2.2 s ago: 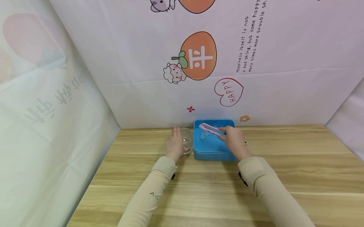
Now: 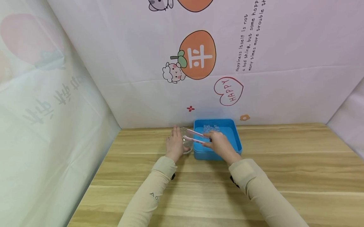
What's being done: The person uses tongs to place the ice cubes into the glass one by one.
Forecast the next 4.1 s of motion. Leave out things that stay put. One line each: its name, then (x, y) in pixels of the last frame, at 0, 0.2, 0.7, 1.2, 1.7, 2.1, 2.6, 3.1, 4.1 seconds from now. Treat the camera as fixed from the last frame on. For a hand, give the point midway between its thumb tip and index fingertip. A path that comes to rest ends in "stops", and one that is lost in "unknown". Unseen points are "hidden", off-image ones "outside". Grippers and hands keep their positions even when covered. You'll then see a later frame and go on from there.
pink plastic tongs: (198, 137) (198, 135) (207, 131) (211, 136) (211, 137) (211, 138) (210, 139) (210, 140) (222, 131)
clear ice cube: (202, 136) (202, 136) (202, 136) (202, 136) (202, 136) (202, 136) (202, 136) (201, 136) (212, 127)
right hand: (206, 140) (207, 138) (215, 134) (218, 139) (218, 139) (218, 140) (216, 141) (216, 142) (229, 134)

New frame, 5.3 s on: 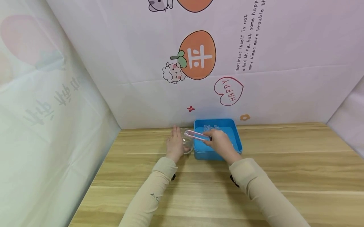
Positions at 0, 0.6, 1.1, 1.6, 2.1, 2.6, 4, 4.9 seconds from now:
pink plastic tongs: (198, 136) (199, 137) (198, 137) (198, 137) (199, 136) (216, 129) (220, 138) (225, 134)
right hand: (206, 139) (206, 140) (207, 140) (206, 139) (208, 138) (224, 132) (228, 141) (232, 137)

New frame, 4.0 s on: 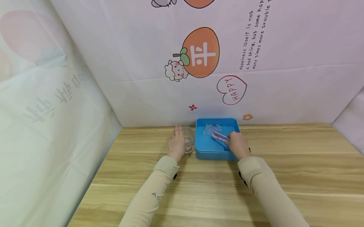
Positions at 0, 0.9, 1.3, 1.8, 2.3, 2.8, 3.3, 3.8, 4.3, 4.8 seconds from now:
pink plastic tongs: (222, 137) (227, 134) (225, 130) (210, 132) (202, 135) (201, 136) (200, 136) (200, 136) (200, 137) (206, 129)
clear ice cube: (214, 134) (218, 130) (214, 126) (199, 127) (190, 132) (189, 133) (189, 133) hidden hidden hidden
right hand: (230, 140) (234, 137) (233, 133) (219, 135) (210, 138) (208, 139) (208, 139) (208, 139) (208, 139) (215, 133)

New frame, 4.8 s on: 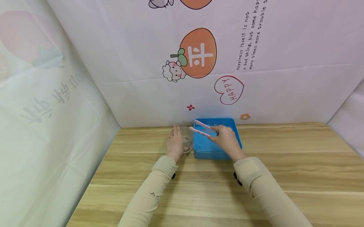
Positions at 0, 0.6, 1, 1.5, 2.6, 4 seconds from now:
pink plastic tongs: (204, 129) (215, 128) (215, 133) (217, 134) (214, 137) (217, 133)
right hand: (213, 133) (223, 131) (223, 135) (226, 138) (221, 139) (224, 136)

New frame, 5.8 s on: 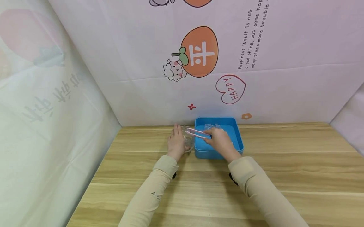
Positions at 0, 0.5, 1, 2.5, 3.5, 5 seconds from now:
pink plastic tongs: (199, 133) (199, 133) (199, 133) (210, 127) (213, 135) (211, 138)
right hand: (207, 137) (207, 137) (207, 137) (218, 130) (221, 137) (217, 140)

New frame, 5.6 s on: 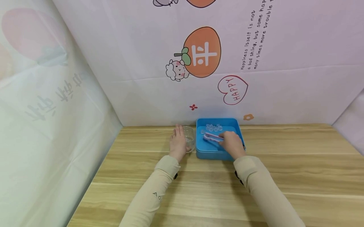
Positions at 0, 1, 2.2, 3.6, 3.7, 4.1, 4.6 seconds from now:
pink plastic tongs: (215, 137) (219, 130) (203, 132) (202, 134) (202, 134) (202, 133) (210, 129)
clear ice cube: (205, 135) (209, 125) (191, 128) (190, 131) hidden hidden hidden
right hand: (222, 139) (228, 133) (212, 135) (211, 137) (211, 137) (210, 137) (218, 132)

